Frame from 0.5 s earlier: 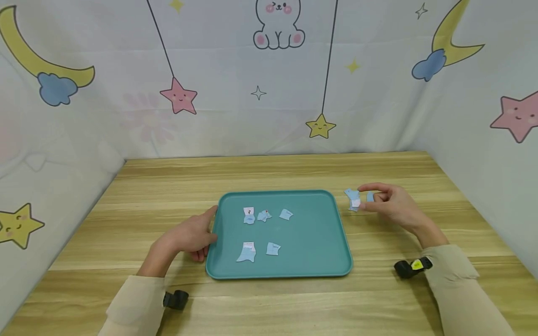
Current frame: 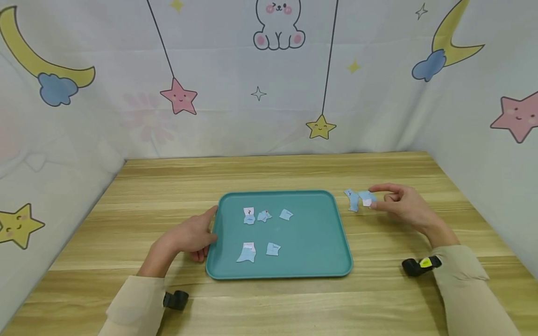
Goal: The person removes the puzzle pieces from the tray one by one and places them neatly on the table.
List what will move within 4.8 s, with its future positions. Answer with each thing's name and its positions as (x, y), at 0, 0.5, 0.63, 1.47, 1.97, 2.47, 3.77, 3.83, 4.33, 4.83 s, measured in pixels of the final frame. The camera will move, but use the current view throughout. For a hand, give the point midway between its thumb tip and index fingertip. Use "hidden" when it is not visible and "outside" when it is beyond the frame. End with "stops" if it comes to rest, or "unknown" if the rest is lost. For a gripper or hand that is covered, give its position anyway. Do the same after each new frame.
small blue and white puzzle piece: (366, 199) (372, 199) (374, 197) (385, 197) (389, 198) stops
right hand: (362, 197) (369, 198) (371, 198) (381, 197) (385, 195) (385, 196) (386, 186) (385, 186) (376, 181) (360, 185)

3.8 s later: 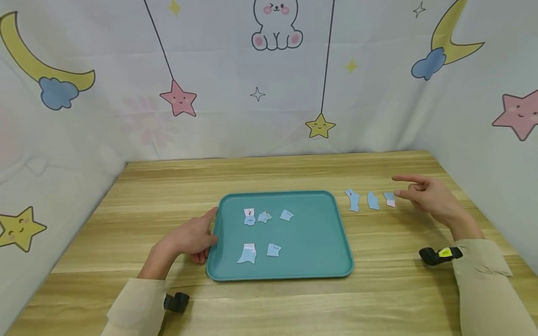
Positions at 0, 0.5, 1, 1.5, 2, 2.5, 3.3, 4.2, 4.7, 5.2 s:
right hand: (386, 185) (377, 180) (360, 185) (340, 193) (319, 209) (303, 222) (281, 240) (272, 247) stops

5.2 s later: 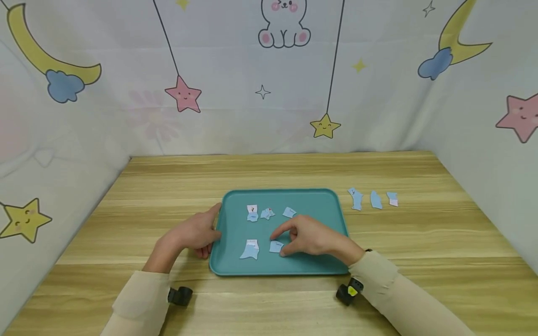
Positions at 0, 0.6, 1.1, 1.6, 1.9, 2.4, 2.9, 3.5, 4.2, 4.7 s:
small square blue puzzle piece: (276, 246) (278, 246) (291, 234) (302, 225) (309, 222) (322, 214) (336, 209) (346, 209) (359, 204) (377, 202)
right hand: (272, 247) (272, 245) (285, 234) (297, 225) (303, 222) (316, 214) (330, 209) (339, 209) (352, 205) (369, 204)

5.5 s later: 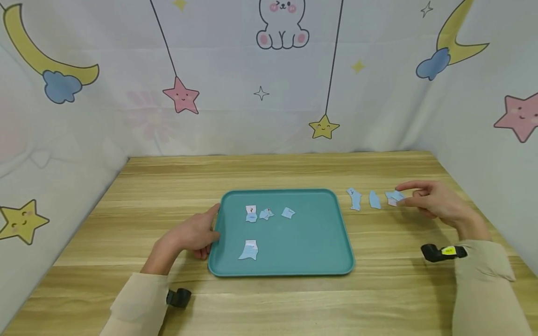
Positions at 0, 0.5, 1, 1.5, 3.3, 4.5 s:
small square blue puzzle piece: (398, 196) (404, 196) (408, 196) (409, 198) hidden (407, 199)
right hand: (391, 196) (397, 195) (400, 196) (399, 198) (373, 178) (301, 207)

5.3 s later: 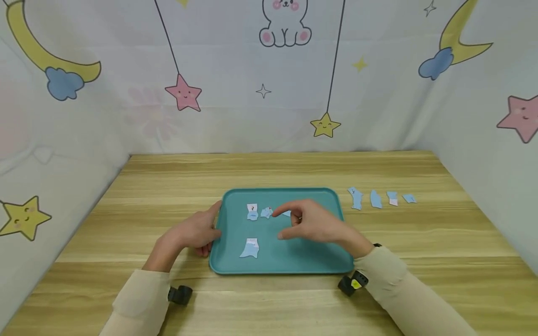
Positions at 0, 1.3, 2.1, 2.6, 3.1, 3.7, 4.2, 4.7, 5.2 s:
large flared blue and white puzzle piece: (250, 248) (250, 248) (250, 248) (251, 249) (259, 243) (280, 230) (296, 226) (307, 223) (320, 221)
right hand: (271, 226) (250, 246) (247, 247) (247, 247) (255, 241) (276, 229) (291, 225) (303, 222) (316, 221)

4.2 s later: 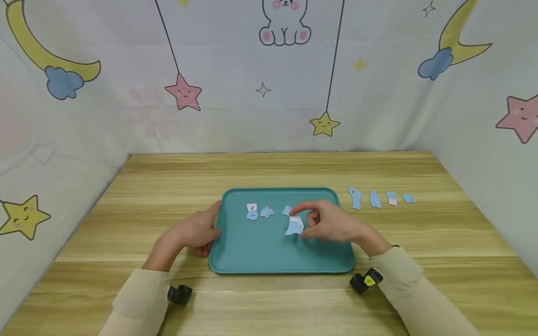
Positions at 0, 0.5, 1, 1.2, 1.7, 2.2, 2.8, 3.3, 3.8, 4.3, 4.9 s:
large flared blue and white puzzle piece: (295, 226) (306, 223) (319, 220) (326, 218) (344, 217) (354, 219) (359, 225) (360, 228) stops
right hand: (291, 224) (302, 221) (315, 221) (322, 219) (339, 218) (349, 219) (354, 224) (354, 227) (353, 229) (353, 215) (344, 205)

